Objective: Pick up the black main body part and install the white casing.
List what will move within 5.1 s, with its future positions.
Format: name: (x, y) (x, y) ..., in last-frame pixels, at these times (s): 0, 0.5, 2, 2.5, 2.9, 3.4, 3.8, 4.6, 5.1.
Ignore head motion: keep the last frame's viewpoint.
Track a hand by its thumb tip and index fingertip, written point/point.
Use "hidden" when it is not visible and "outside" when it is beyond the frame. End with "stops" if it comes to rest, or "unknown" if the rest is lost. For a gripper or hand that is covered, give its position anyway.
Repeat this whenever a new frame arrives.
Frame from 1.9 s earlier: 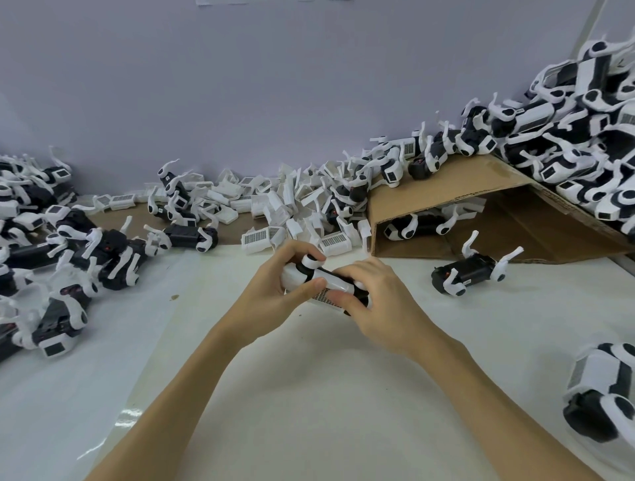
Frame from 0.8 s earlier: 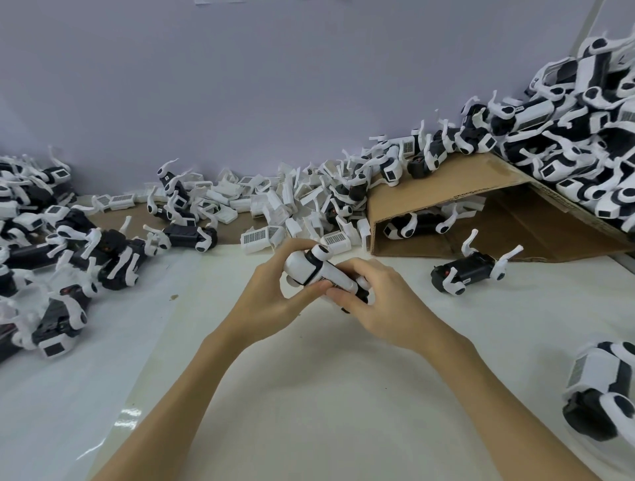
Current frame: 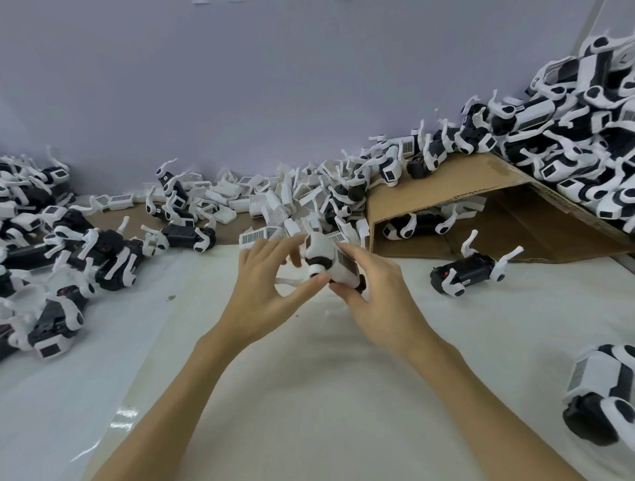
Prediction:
black and white robot dog toy: (331, 263) (338, 266) (302, 279) (309, 264) (304, 269) (310, 274) (312, 275) (317, 284) (320, 284)
black and white robot dog toy: (599, 391) (599, 391) (599, 391) (599, 391) (599, 391) (599, 391) (559, 363) (343, 258) (334, 252)
left hand: (325, 275)/(315, 249) (353, 284)/(322, 256) (259, 222)/(295, 268) (298, 254)/(303, 247) (309, 286)/(298, 247) (314, 290)/(305, 257) (316, 290)/(304, 255) (332, 288)/(320, 243) (309, 262)/(305, 247)
right hand: (332, 285)/(332, 247) (334, 288)/(332, 251) (332, 265)/(323, 298) (333, 277)/(337, 258) (323, 294)/(330, 245) (498, 308)/(518, 302) (527, 313)/(498, 292) (310, 222)/(322, 217) (328, 304)/(335, 208)

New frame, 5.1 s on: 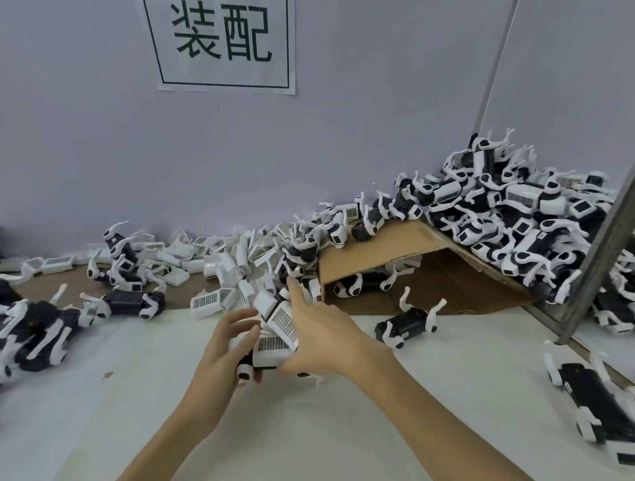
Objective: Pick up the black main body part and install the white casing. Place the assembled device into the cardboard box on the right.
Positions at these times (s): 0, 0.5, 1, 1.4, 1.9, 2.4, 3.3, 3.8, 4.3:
black and white robot dog toy: (270, 351) (337, 180) (378, 175) (401, 173) stops
black and white robot dog toy: (282, 320) (374, 169) (397, 187) (409, 197) stops
black robot dog body with white legs: (127, 301) (127, 301) (127, 301) (127, 301) (127, 301) (138, 299) (269, 322) (276, 315) (275, 321)
left hand: (260, 329)/(258, 311) (192, 299)/(199, 289) (253, 339)/(257, 342) (254, 341)/(253, 345) (177, 321)/(166, 309) (168, 308)/(168, 300) (226, 295)/(257, 296) (260, 318)/(248, 294) (238, 354)/(250, 292)
right hand: (279, 370)/(285, 273) (343, 196)/(381, 139) (402, 191)/(415, 183) (325, 272)/(318, 262) (280, 331)/(272, 313) (278, 335)/(269, 322) (294, 304)/(278, 315) (293, 309)/(289, 294) (305, 307)/(293, 308)

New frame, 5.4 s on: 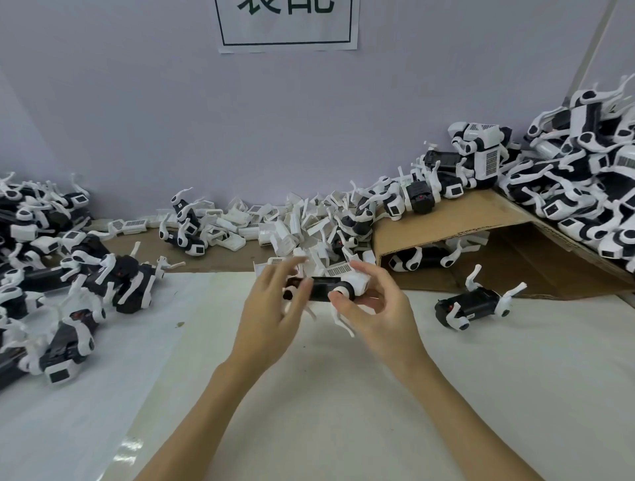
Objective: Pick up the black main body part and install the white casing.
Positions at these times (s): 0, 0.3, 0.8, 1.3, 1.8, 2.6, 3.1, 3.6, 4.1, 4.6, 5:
black robot dog body with white legs: (319, 289) (305, 275) (329, 287) (327, 289) (291, 303) (235, 303) (255, 295) (305, 302) (310, 305) (317, 304) (318, 306)
white casing with grille: hidden hidden hidden hidden hidden (298, 289) (329, 285) (357, 268) (335, 307) (337, 298) (325, 297)
left hand: (305, 275)/(309, 262) (291, 268)/(309, 274) (310, 277)/(328, 270) (289, 268)/(319, 278) (240, 251)/(287, 277) (181, 265)/(223, 284) (203, 264)/(239, 279) (302, 274)/(295, 276) (296, 274)/(303, 281) (307, 275)/(309, 280) (324, 294)/(315, 282)
right hand: (333, 291)/(349, 264) (352, 290)/(333, 271) (323, 308)/(332, 295) (331, 298)/(343, 286) (309, 331)/(318, 273) (299, 319)/(292, 305) (334, 295)/(329, 277) (360, 269)/(359, 274) (343, 280)/(342, 295) (352, 278)/(350, 290) (336, 290)/(348, 293)

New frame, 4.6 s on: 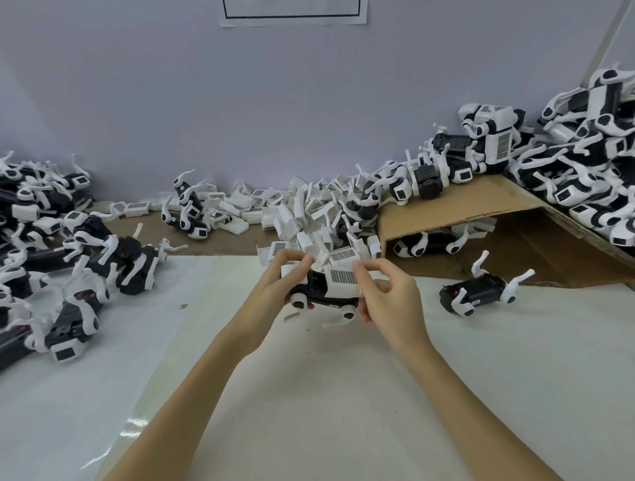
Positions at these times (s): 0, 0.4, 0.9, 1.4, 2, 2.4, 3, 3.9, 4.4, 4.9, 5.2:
black robot dog body with white legs: (321, 288) (322, 289) (310, 301) (325, 283) (328, 287) (333, 287) (322, 288) (333, 269) (333, 277) (326, 275) (319, 281)
white casing with grille: (341, 282) (330, 281) (314, 298) (329, 287) (334, 292) (340, 292) (332, 290) (339, 281) (343, 276) (329, 265) (323, 272)
left hand: (312, 257)/(313, 263) (329, 277)/(320, 265) (309, 279)/(310, 254) (321, 296)/(317, 267) (327, 292)/(320, 271) (331, 297)/(322, 272) (328, 289)/(316, 277) (350, 284)/(318, 268) (333, 270)/(316, 269) (309, 253)/(313, 270) (304, 259)/(312, 269)
right hand: (357, 261)/(355, 273) (341, 273)/(352, 277) (333, 292)/(320, 303) (331, 300)/(334, 270) (326, 309)/(332, 272) (331, 306)/(336, 281) (321, 317)/(326, 266) (344, 291)/(340, 271) (332, 295)/(336, 252) (347, 263)/(341, 290) (326, 291)/(343, 308)

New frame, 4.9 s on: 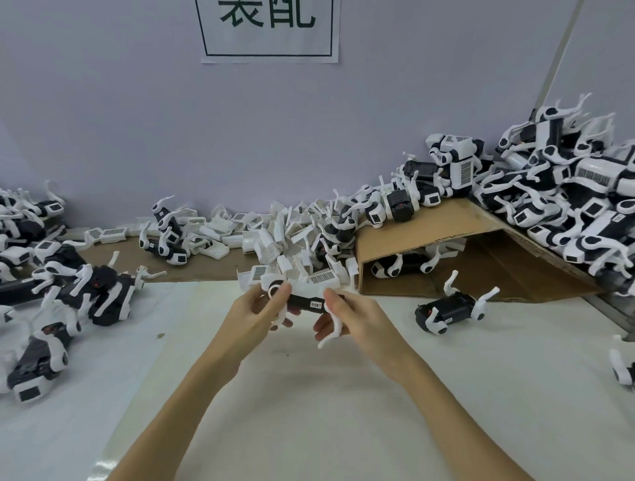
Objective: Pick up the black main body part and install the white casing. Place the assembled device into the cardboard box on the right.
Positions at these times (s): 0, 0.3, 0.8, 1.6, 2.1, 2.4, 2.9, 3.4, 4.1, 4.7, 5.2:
black robot dog body with white legs: (304, 300) (297, 306) (519, 131) hidden hidden hidden hidden hidden hidden hidden hidden
black robot dog body with white legs: (112, 300) (112, 300) (112, 300) (105, 297) (219, 290) (284, 313) (298, 298) (303, 296) (292, 302) (297, 287) (294, 289)
left hand: (287, 279)/(292, 294) (282, 285)/(290, 294) (247, 271)/(280, 290) (147, 312)/(131, 302) (203, 270)/(217, 253) (269, 281)/(281, 264) (281, 274)/(263, 257) (282, 274)/(283, 272) (267, 285)/(282, 281) (275, 275)/(275, 248) (297, 310)/(300, 290)
right hand: (324, 288)/(319, 314) (304, 316)/(321, 332) (414, 148)/(408, 159) (311, 307)/(295, 312) (314, 303)/(298, 309) (298, 295)/(302, 286) (312, 296)/(313, 289) (312, 295)/(316, 274) (321, 315)/(308, 297) (327, 284)/(329, 262) (351, 266)/(334, 257)

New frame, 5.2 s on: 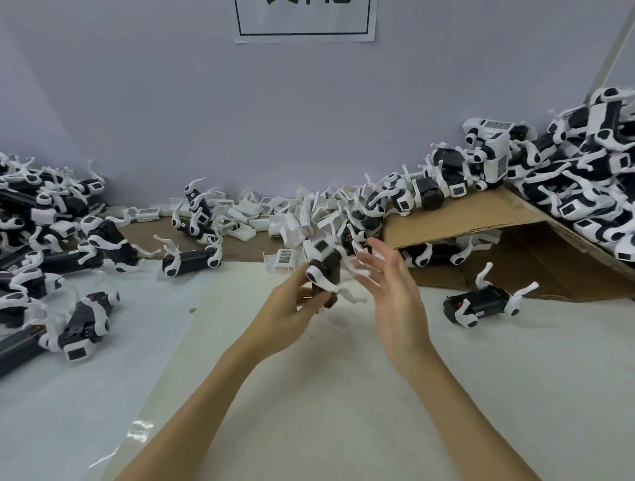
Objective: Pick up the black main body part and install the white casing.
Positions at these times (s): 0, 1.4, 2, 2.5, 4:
black robot dog body with white legs: (323, 271) (324, 289) (288, 303) (306, 283) (311, 280)
white casing with grille: (348, 265) (348, 265) (348, 265) (348, 265) (361, 272)
left hand: (323, 293)/(326, 274) (310, 263)/(314, 254) (223, 251)/(274, 283) (262, 238)/(295, 259) (291, 263)/(292, 261)
right hand: (382, 251)/(363, 241) (328, 330)/(333, 267) (299, 343)/(311, 261) (324, 284)/(342, 256) (362, 264)/(360, 260)

